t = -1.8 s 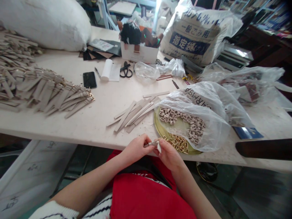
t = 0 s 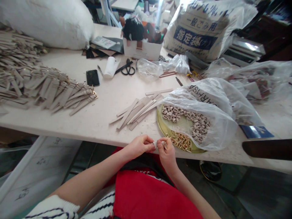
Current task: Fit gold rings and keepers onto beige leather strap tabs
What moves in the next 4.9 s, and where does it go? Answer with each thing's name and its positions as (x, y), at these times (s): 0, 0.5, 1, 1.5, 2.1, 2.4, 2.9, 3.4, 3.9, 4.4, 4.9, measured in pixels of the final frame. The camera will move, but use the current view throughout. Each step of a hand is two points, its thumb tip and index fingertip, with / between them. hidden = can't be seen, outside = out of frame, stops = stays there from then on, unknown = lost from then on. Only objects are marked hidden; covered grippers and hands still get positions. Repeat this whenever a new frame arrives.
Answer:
beige leather strap tab: (153, 145) (152, 149) (152, 144) (150, 134) (137, 132) stops
beige leather strap tab: hidden hidden hidden hidden (127, 112) (127, 115) (133, 113) (147, 122) (146, 123) (147, 130) (145, 151)
small beige keeper loop: (155, 145) (155, 149) (156, 144) (154, 133) (147, 131) stops
small beige keeper loop: hidden hidden hidden hidden hidden hidden (174, 120) (168, 133) (170, 133) (169, 134) (163, 135)
left hand: (157, 147)/(153, 145) (155, 148)/(152, 152) (155, 145)/(152, 149) (152, 135)/(153, 133) (130, 107)/(129, 108) (131, 109)/(129, 109) (130, 106)/(131, 106) (141, 118)/(140, 114) (142, 121)/(140, 121) (147, 132)/(145, 126) (160, 147)/(162, 147)
right hand: (158, 142)/(159, 143) (158, 143)/(158, 145) (159, 140)/(156, 137) (157, 131)/(154, 130) (154, 139)/(155, 129) (158, 137)/(155, 132) (176, 119)/(176, 118) (171, 132)/(169, 130) (170, 134)/(170, 133) (171, 134)/(172, 133) (167, 137)/(166, 135)

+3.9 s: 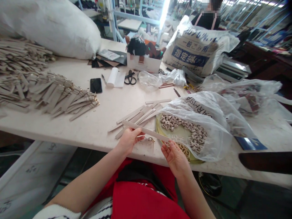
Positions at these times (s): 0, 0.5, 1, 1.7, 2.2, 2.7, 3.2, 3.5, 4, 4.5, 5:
beige leather strap tab: (147, 131) (148, 138) (145, 160) (150, 159) (155, 152) (147, 146) (148, 151) (148, 152) (149, 144) (149, 144) (147, 150)
small beige keeper loop: (169, 142) (169, 143) (163, 143) (164, 145) (161, 150) hidden hidden hidden hidden hidden hidden
gold metal ring: hidden hidden hidden hidden hidden hidden (176, 136) (171, 133) (165, 138) (159, 143) (163, 140)
left hand: (143, 129)/(141, 129) (148, 140)/(145, 134) (160, 156)/(162, 156) (158, 156)/(161, 164) (159, 154)/(160, 152) (152, 142)/(150, 146) (154, 148)/(153, 152) (154, 149)/(153, 153) (156, 141)/(154, 144) (156, 144)/(156, 146) (151, 148)/(151, 153)
right hand: (170, 143)/(170, 142) (171, 143)/(171, 142) (167, 146)/(166, 144) (168, 146)/(167, 144) (161, 151)/(160, 149) (193, 136)/(191, 136) (178, 139)/(175, 136) (172, 135)/(173, 134) (165, 138)/(162, 139) (156, 147)/(157, 144) (165, 142)/(165, 137)

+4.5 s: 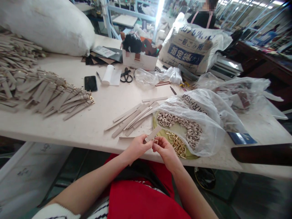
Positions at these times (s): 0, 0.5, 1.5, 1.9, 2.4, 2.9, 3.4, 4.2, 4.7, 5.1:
beige leather strap tab: (146, 142) (144, 147) (150, 147) (150, 146) (151, 148) (152, 147) (152, 145) (157, 139) (152, 140) (152, 141)
gold metal ring: (156, 141) (160, 137) (150, 150) (151, 150) (152, 150) (153, 150) (152, 143) hidden hidden (150, 141)
small beige keeper loop: hidden hidden hidden hidden hidden hidden hidden (169, 130) (160, 137) (155, 142)
left hand: (153, 142)/(153, 143) (148, 145)/(148, 151) (152, 146)/(147, 152) (152, 147)/(148, 152) (151, 149)/(148, 154) (153, 149)/(150, 154) (156, 148)/(153, 147) (160, 138)/(156, 146) (156, 141)/(152, 148) (152, 145)/(154, 140)
right hand: (153, 144)/(154, 141) (162, 139)/(162, 135) (153, 149)/(154, 144) (153, 149)/(153, 146) (154, 147)/(153, 147) (156, 148)/(154, 149) (158, 150)/(156, 149) (169, 132)/(171, 130) (161, 137)/(162, 137) (158, 142)/(157, 141)

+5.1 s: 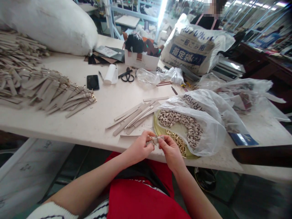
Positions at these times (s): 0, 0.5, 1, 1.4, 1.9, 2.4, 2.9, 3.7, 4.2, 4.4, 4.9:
beige leather strap tab: (153, 139) (153, 145) (149, 148) (149, 151) (140, 163) (149, 157) (146, 145) (134, 138) stops
beige leather strap tab: hidden hidden hidden hidden hidden hidden hidden (130, 118) (149, 154) (148, 153) (147, 152)
gold metal ring: (151, 139) (151, 143) (161, 145) (161, 149) (162, 154) (162, 156) (159, 150) (154, 142) stops
small beige keeper loop: (156, 140) (154, 145) (152, 148) (152, 151) (152, 157) (151, 156) (149, 144) (150, 141) stops
small beige keeper loop: hidden hidden hidden hidden hidden hidden hidden hidden (186, 125) (186, 125) (166, 136)
left hand: (153, 143)/(155, 138) (153, 146)/(151, 142) (153, 152)/(150, 151) (152, 155)/(152, 154) (153, 155)/(151, 155) (155, 157)/(151, 159) (150, 147)/(149, 145) (133, 119)/(133, 118) (155, 147)/(158, 139) (153, 146)/(156, 138) (151, 143)/(155, 136)
right hand: (158, 140)/(158, 140) (157, 144)/(155, 145) unknown

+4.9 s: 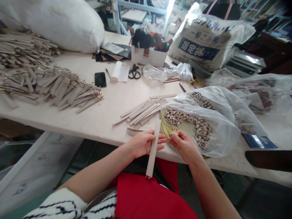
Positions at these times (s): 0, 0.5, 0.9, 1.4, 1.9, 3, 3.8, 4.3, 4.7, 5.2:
beige leather strap tab: (154, 148) (146, 118) (144, 132) (152, 161) (153, 159) (151, 149) (154, 143) (153, 142) (154, 145) (157, 145)
small beige keeper loop: (173, 134) (166, 143) (167, 139) (164, 143) (172, 141) hidden hidden hidden hidden hidden
gold metal ring: hidden hidden hidden hidden hidden (176, 132) (166, 135) (164, 137) (163, 139) (159, 147)
left hand: (158, 140)/(162, 133) (147, 114)/(146, 107) (161, 134)/(162, 134) (162, 146)/(165, 147) (161, 148)/(164, 142) (160, 141)/(158, 146) (165, 136)/(162, 138) (160, 136)/(158, 142) (160, 144)/(158, 149) (161, 144)/(157, 147)
right hand: (173, 135)/(174, 137) (170, 139)/(166, 139) (171, 138)/(168, 140) (165, 146)/(164, 144) (173, 142)/(171, 141) (177, 134)/(178, 133) (168, 136)/(167, 131) (168, 138)/(167, 134) (165, 140)/(163, 137) (166, 142)/(163, 144)

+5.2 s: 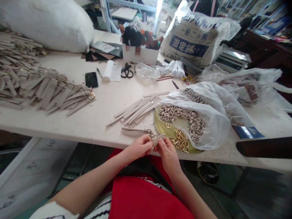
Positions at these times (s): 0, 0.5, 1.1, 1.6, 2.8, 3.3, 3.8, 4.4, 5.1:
beige leather strap tab: (151, 143) (154, 143) (155, 142) (156, 142) (154, 134) (154, 138) (155, 141) (152, 147) (151, 152)
gold metal ring: (154, 145) (154, 145) (154, 141) hidden hidden hidden (151, 140) (156, 145) (160, 152)
small beige keeper loop: hidden hidden hidden hidden (162, 133) (159, 136) (156, 141) (155, 147) (152, 153)
left hand: (155, 142)/(151, 146) (156, 144)/(153, 147) (155, 145)/(152, 148) (159, 143)/(159, 144) (156, 136)/(154, 141) (157, 138)/(156, 142) (153, 144)/(155, 137) (154, 149)/(150, 149) (154, 154)/(154, 154)
right hand: (160, 139)/(158, 142) (157, 142)/(157, 142) (158, 143)/(160, 144) (178, 133)/(175, 133) (165, 134)/(166, 134) (162, 137)/(162, 137) (166, 138)/(160, 143) (158, 147)/(156, 148) (154, 151)/(155, 150)

